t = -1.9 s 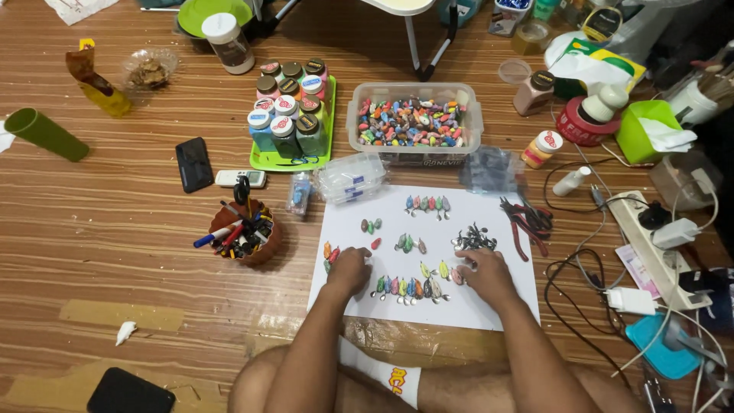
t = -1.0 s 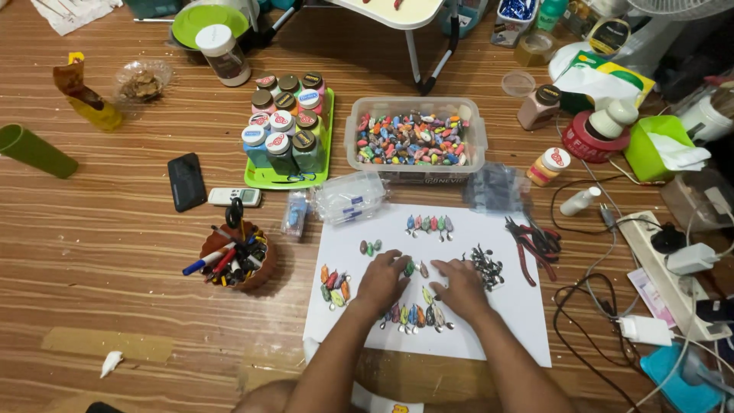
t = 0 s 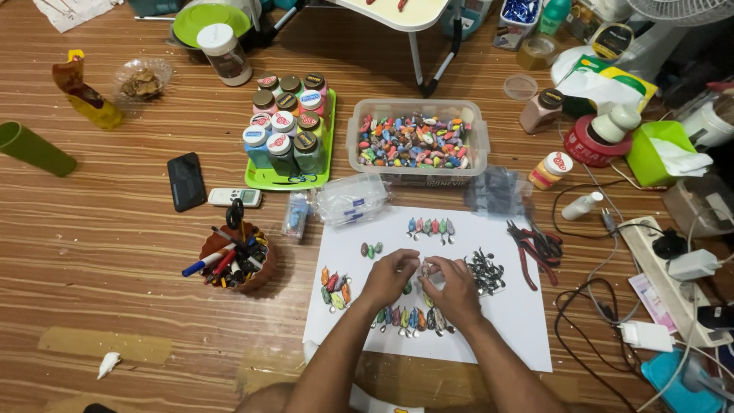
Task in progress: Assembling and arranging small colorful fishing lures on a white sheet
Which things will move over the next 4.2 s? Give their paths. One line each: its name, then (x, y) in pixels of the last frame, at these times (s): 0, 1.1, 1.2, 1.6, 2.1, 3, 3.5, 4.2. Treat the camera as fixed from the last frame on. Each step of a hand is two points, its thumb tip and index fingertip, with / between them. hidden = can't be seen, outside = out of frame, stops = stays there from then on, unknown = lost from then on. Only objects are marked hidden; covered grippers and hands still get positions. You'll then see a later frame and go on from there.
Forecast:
yellow-green patterned lure: (427, 299) (427, 299) (427, 299) (427, 299) (427, 299) (444, 298) (425, 268) (423, 262)
brownish lure: (423, 271) hidden hidden hidden hidden (380, 285) stops
gray lure: (403, 280) (403, 280) (403, 280) (399, 284) hidden hidden hidden (388, 284)
left hand: (415, 267)/(419, 258) (376, 286)/(386, 284) (379, 283)/(387, 281) (395, 291)/(398, 276) (384, 287)/(386, 272) (423, 302)/(424, 293) (420, 273)/(422, 265) (413, 231)/(411, 217)
right hand: (421, 280)/(427, 261) (448, 286)/(444, 270) (434, 293)/(429, 275) (411, 298)/(408, 279) (444, 280)/(438, 262) (453, 311)/(445, 290) (432, 280)/(431, 270) (426, 271)/(426, 263)

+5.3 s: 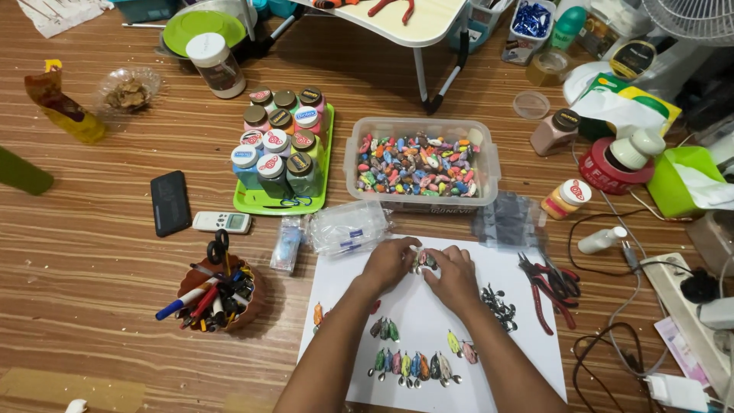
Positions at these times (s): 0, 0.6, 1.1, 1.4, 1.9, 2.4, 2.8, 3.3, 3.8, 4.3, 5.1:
yellow lure: (453, 342) (453, 342) (453, 342) (453, 342) (453, 342) (453, 342) (453, 342) (453, 342) (453, 342) (441, 323) (419, 298)
left hand: (410, 256)/(418, 248) (414, 252)/(421, 247) (412, 266)/(415, 242) (407, 262)/(409, 246) (410, 266)/(409, 248) (426, 289)/(416, 261) (445, 288)/(435, 259) (455, 285)/(449, 263) (407, 299)/(407, 278) (405, 317)/(406, 299) (419, 312)/(420, 288)
right hand: (425, 273)/(427, 252) (427, 267)/(425, 249) (426, 269)/(423, 249) (420, 266)/(418, 250) (463, 276)/(459, 254) (470, 297)/(469, 275) (468, 293)/(467, 274) (476, 290)/(471, 272) (465, 300)/(458, 281) (436, 329)/(443, 324) (472, 337)/(462, 325)

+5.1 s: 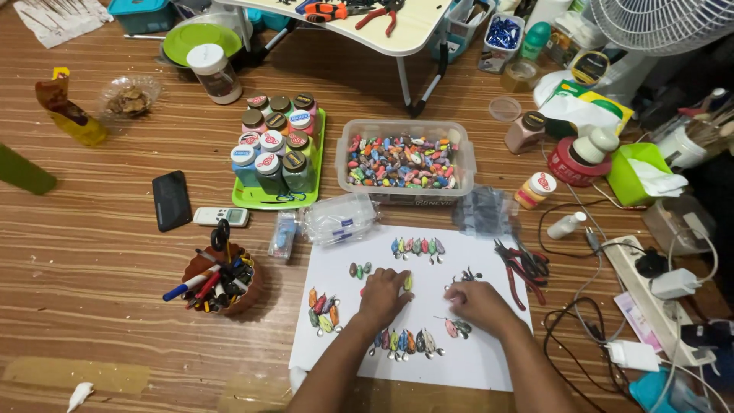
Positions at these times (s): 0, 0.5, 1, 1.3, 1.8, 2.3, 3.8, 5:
yellow lure: (408, 282) (407, 282) (406, 280) (412, 280) (426, 277) stops
pink lure: (451, 328) (449, 313) (417, 286) (421, 281) (435, 279) stops
dark green speckled lure: (463, 326) (463, 326) (463, 326) (463, 326) (463, 326) (463, 326) (443, 279) (447, 277)
red lure body: (362, 291) (362, 291) (362, 291) (362, 291) (362, 291) (362, 291) (362, 291) (382, 278)
left hand: (408, 295)/(409, 273) (408, 293)/(404, 273) (405, 292)/(404, 272) (412, 292)/(411, 273) (426, 290)/(424, 271) (420, 290)/(417, 269) (435, 290)/(433, 269) (389, 285)/(388, 272)
right hand: (457, 312)/(448, 303) (449, 327)/(446, 327) (421, 287)/(420, 284) (425, 280)/(425, 279) (440, 279)/(438, 279) (459, 307)/(454, 304) (451, 278)/(448, 280) (491, 309)/(488, 300)

